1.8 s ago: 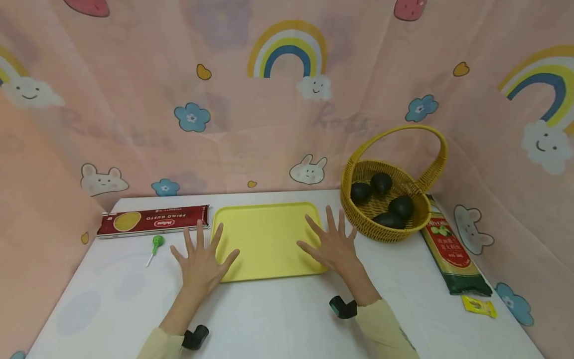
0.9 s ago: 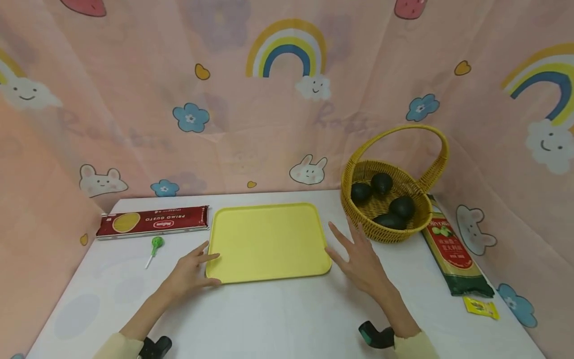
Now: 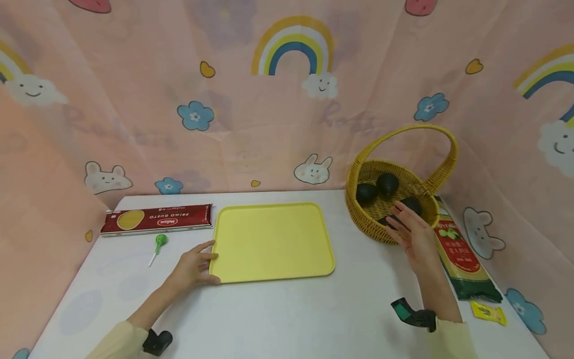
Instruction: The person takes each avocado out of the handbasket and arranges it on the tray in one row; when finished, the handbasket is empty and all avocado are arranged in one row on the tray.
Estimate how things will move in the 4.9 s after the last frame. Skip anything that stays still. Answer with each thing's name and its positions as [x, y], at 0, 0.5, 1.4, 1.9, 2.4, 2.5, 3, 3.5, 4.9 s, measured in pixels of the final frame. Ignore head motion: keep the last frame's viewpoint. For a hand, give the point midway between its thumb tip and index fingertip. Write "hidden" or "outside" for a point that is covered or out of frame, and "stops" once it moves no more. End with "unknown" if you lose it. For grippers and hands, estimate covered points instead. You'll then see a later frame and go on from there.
dark green avocado: [366, 193] [366, 193] [366, 193] [365, 191] [364, 189] [365, 188] [368, 189] [366, 200] [256, 214]
right hand: [403, 205] [403, 191] [376, 191] [374, 187] [372, 186] [372, 185] [380, 184] [379, 197] [269, 211]

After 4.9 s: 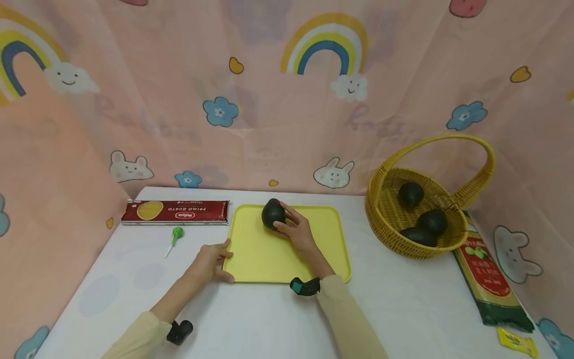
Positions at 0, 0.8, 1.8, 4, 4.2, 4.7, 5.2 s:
dark green avocado: [273, 214] [246, 210] stops
dark green avocado: [432, 222] [432, 222] [432, 222] [432, 222] [429, 220] [428, 216] [438, 211]
right hand: [286, 212] [258, 208] [261, 207] [439, 212] [438, 211] [435, 207] [444, 203]

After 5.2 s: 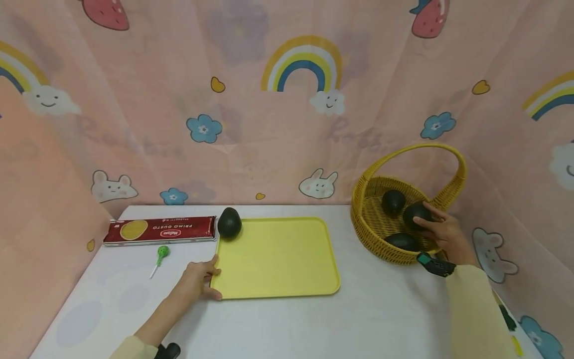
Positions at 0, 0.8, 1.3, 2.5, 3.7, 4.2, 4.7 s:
dark green avocado: [417, 216] [415, 215] [411, 214] [368, 224] [289, 225] [273, 226] [267, 223]
right hand: [424, 209] [424, 209] [421, 210] [380, 223] [302, 224] [285, 225] [279, 220]

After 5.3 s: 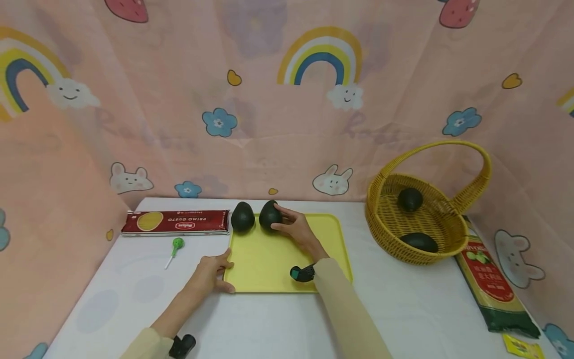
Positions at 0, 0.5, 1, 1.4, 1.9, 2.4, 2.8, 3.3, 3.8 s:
dark green avocado: [419, 242] [419, 242] [419, 242] [419, 242] [419, 242] [419, 242] [419, 242] [419, 242] [403, 235]
right hand: [282, 214] [277, 213] [279, 213] [288, 212] [313, 215] [380, 231] [435, 220] [424, 226] [414, 227]

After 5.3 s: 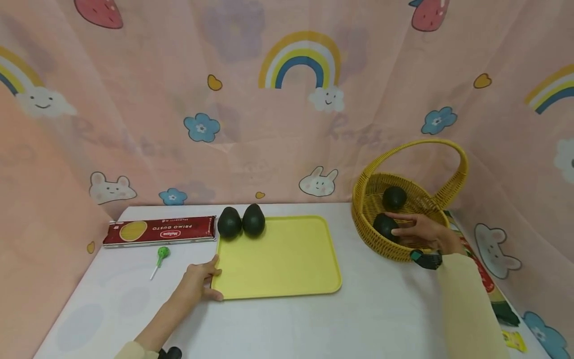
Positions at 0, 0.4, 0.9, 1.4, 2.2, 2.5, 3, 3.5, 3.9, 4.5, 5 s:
dark green avocado: [387, 227] [386, 225] [388, 224] [391, 224] [392, 222] [392, 222] [380, 222] [361, 222] [338, 219] [294, 223] [275, 222]
right hand: [396, 223] [397, 220] [400, 219] [404, 218] [407, 215] [405, 215] [394, 216] [374, 216] [353, 214] [307, 218] [289, 216]

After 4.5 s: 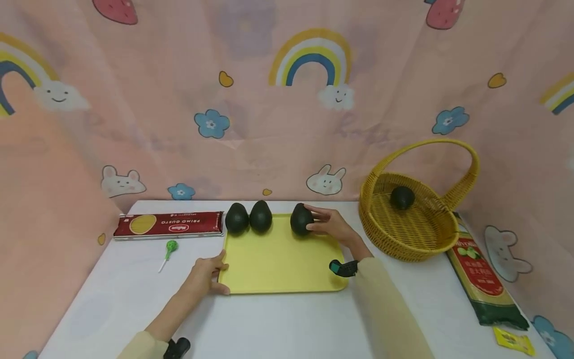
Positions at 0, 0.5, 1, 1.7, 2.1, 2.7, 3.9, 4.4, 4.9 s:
dark green avocado: [301, 220] [283, 219] stops
dark green avocado: [402, 197] [402, 197] [402, 197] [402, 197] [402, 197] [408, 199] [379, 203] stops
right hand: [314, 215] [296, 213] [301, 213] [355, 220] [404, 192] [425, 192] [383, 198] [385, 201] [392, 200]

